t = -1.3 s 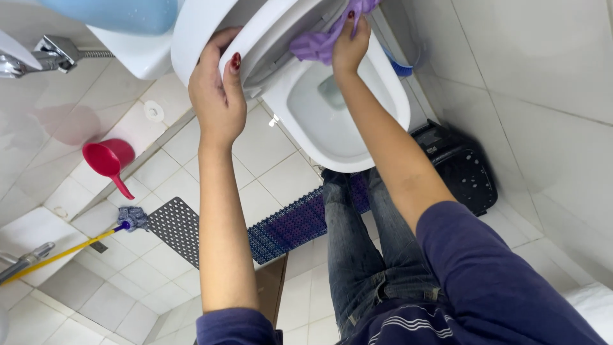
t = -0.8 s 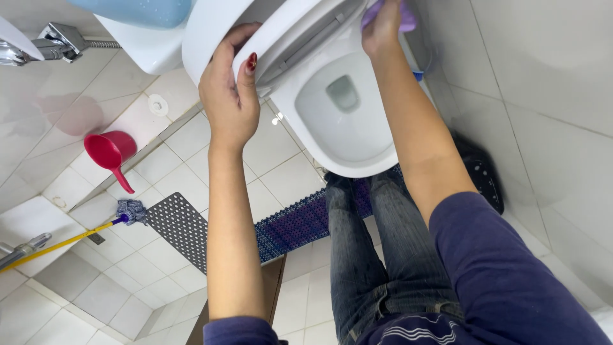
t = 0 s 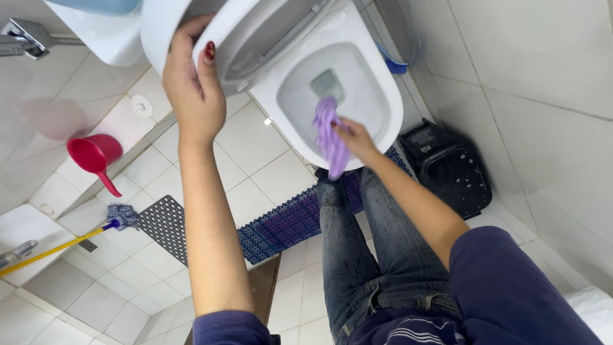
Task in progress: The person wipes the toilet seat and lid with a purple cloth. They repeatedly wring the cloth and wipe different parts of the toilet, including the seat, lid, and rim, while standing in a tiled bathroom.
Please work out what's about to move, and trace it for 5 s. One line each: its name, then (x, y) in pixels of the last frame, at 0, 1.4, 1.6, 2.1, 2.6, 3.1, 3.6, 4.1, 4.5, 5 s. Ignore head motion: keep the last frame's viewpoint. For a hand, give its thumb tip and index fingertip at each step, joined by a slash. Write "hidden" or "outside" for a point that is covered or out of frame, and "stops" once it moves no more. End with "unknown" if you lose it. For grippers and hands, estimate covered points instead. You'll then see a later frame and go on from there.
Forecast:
purple cloth: (329, 137) (426, 87) (454, 114) (449, 134) (482, 132) (467, 134) (333, 200) (287, 262) (290, 261) (287, 327)
white toilet seat: (261, 29) (248, 57) (314, 72) (348, 94) (354, 81) (359, 79) (350, 92) stops
left hand: (204, 46)/(207, 22) (211, 83)/(210, 50) (288, 120)/(272, 87) (372, 176)/(374, 144) (382, 153)/(381, 133) (396, 154)/(382, 126) (314, 192)/(330, 174) (286, 224)/(292, 213) (275, 263)/(288, 251) (261, 313)/(285, 292)
right hand: (334, 130)/(329, 121) (441, 87)/(440, 87) (468, 121)/(465, 119) (471, 139)/(466, 134) (503, 142)/(496, 135) (492, 134)/(483, 126) (349, 255)/(349, 243) (289, 342)/(283, 330) (267, 257)/(259, 238) (266, 328)/(265, 314)

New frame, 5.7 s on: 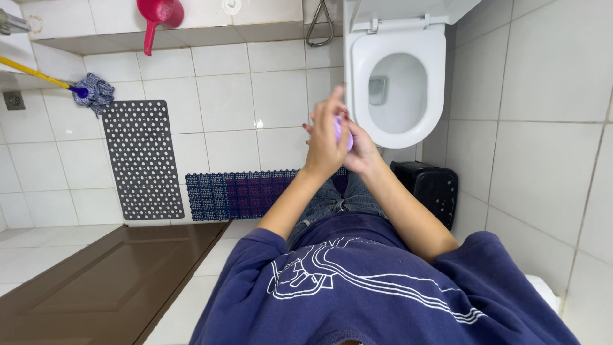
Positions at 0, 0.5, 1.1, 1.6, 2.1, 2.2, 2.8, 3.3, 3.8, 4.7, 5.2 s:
purple cloth: (343, 134) (340, 137) (340, 127) hidden hidden hidden (471, 97) (457, 91) (502, 78) (494, 47) (478, 71)
left hand: (347, 121)/(339, 89) (309, 109)/(354, 117) (301, 99)/(315, 95) (471, 177)/(474, 162) (478, 157)/(480, 150) (481, 155)/(475, 155) (454, 61)/(464, 63) (407, 65)/(423, 64) (539, 2)/(540, 20) outside/(511, 15) (456, 71)/(446, 65)
right hand: (341, 114)/(325, 108) (317, 141)/(342, 131) (371, 85)/(360, 117) (435, 89)/(447, 124) (425, 101)/(454, 120) (422, 103)/(451, 122) (489, 65)/(463, 74) (456, 104)/(492, 69) (472, 79)/(479, 59) (475, 74)/(472, 63) (499, 71)/(504, 56)

